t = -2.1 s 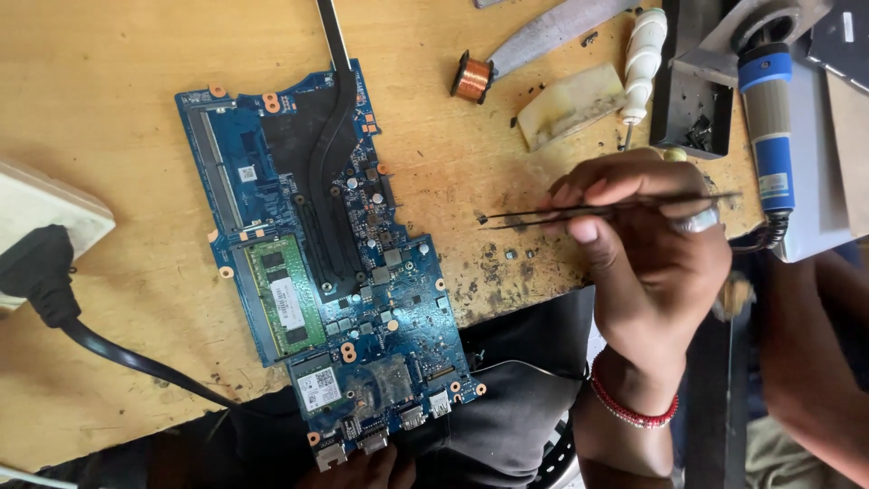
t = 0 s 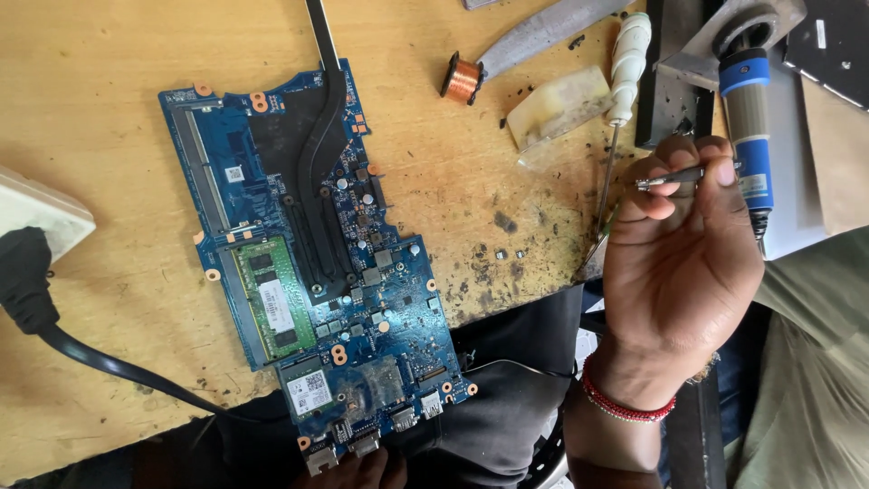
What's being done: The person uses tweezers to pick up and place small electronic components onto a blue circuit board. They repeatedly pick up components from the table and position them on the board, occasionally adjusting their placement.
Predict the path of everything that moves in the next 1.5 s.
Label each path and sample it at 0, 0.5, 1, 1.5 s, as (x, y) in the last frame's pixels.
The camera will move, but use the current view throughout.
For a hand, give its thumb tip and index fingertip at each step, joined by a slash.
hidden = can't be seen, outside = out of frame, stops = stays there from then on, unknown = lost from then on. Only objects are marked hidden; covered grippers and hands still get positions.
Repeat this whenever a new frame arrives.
black metal tweezers: (686, 175) (678, 223) (690, 232) (647, 241)
tiny black chip: (641, 183) (535, 240) (547, 225) (523, 240)
right hand: (719, 174)/(711, 153) (639, 221)/(665, 215) (638, 227)/(668, 225) (601, 240)/(626, 239)

